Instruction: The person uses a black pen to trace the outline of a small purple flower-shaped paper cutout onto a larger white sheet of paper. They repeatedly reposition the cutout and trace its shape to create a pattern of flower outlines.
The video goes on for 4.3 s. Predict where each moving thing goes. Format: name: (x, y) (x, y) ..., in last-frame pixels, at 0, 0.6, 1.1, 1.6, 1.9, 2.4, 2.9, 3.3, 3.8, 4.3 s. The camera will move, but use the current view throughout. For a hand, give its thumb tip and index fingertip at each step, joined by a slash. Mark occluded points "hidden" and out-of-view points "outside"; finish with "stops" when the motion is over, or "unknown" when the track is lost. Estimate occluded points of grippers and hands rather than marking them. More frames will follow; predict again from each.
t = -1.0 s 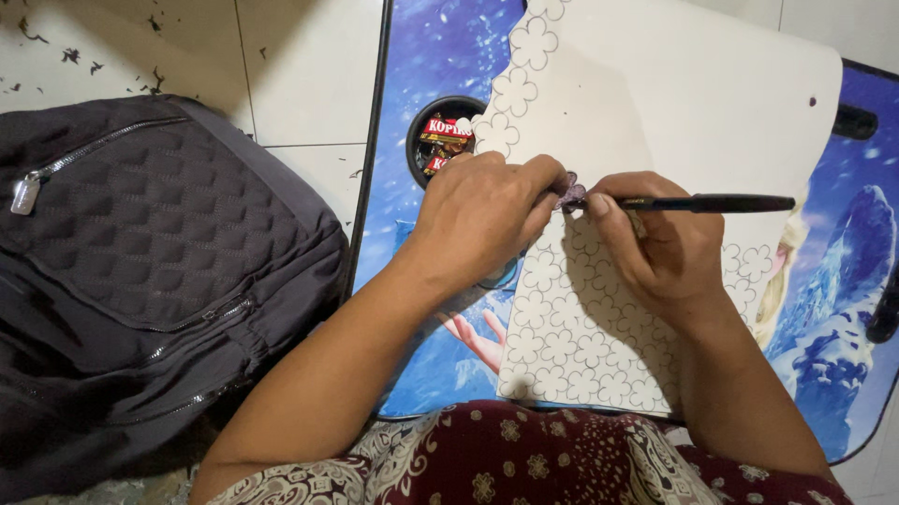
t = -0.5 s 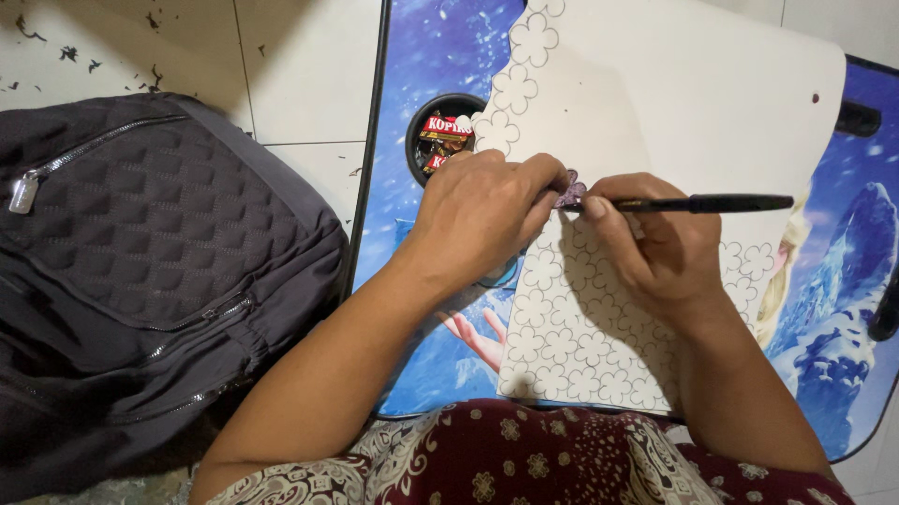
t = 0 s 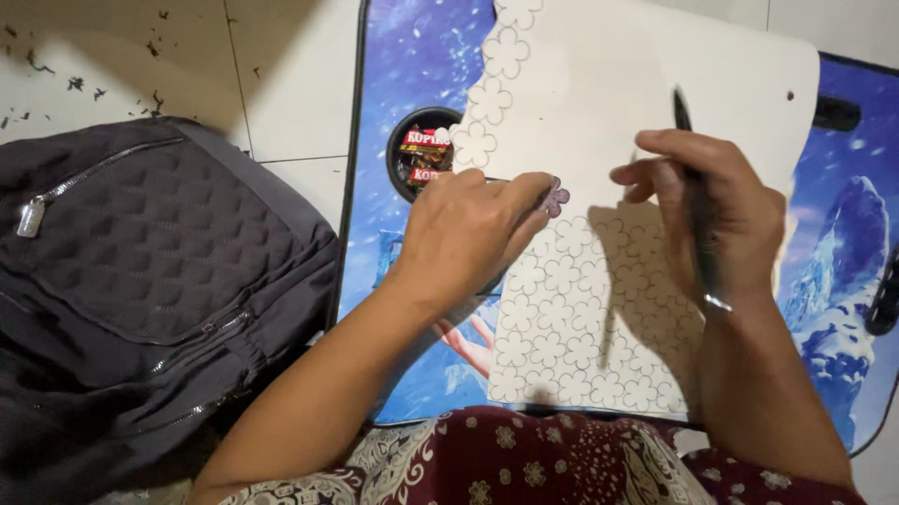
black pen: (697, 199) (662, 216) (659, 218) (660, 216) (719, 225) (687, 195) (689, 185) (699, 179) (714, 176) (709, 194)
purple paper flower cutout: (553, 198) (598, 196) (594, 195) (593, 193) (590, 193) stops
left hand: (553, 213)/(545, 188) (567, 214)/(596, 182) (572, 208)/(596, 181) (578, 233)/(593, 200) (586, 251)/(566, 241) (553, 257)/(548, 266) (586, 265)/(561, 237) (590, 262)/(564, 228) (592, 264)/(582, 200) (592, 250)/(582, 205)
right hand: (656, 164)/(651, 146) (612, 204)/(630, 183) (603, 206)/(622, 186) (621, 203)/(630, 180) (627, 204)/(610, 198) (597, 201)/(591, 203) (603, 184)/(602, 189) (609, 167)/(604, 177) (624, 160)/(617, 170) (617, 178)/(622, 189)

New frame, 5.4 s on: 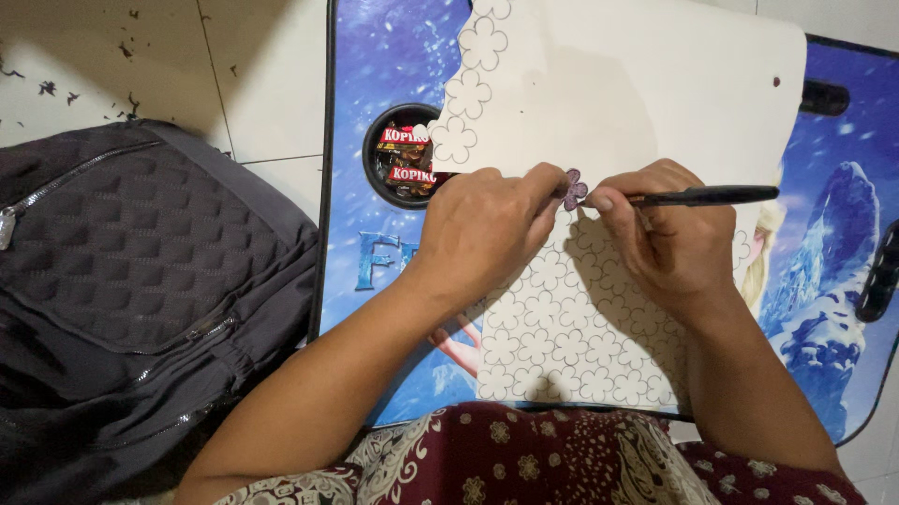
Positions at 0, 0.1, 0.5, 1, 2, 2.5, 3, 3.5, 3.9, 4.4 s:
black pen: (681, 198) (678, 197) (676, 201) (670, 209) (673, 216) (684, 216) (683, 216) (684, 214) (734, 198) (702, 186)
purple paper flower cutout: (572, 189) (572, 189) (572, 190) (571, 188) (611, 200) (620, 191) (619, 190) (620, 188) (610, 190) (607, 189)
left hand: (558, 200)/(553, 188) (558, 203)/(552, 188) (556, 206)/(548, 199) (556, 205)/(549, 195) (602, 217)/(603, 189) (606, 202)/(619, 174) (604, 203)/(618, 172) (600, 222)/(616, 194) (618, 257)/(577, 258) (585, 251)/(570, 265)
right hand: (593, 188)/(601, 198) (592, 192)/(598, 201) (587, 194)/(590, 201) (578, 201)/(578, 203) (634, 203)/(638, 183) (631, 203)/(645, 178) (626, 204)/(646, 179) (646, 200)/(650, 175) (647, 202)/(628, 198) (620, 199)/(617, 192)

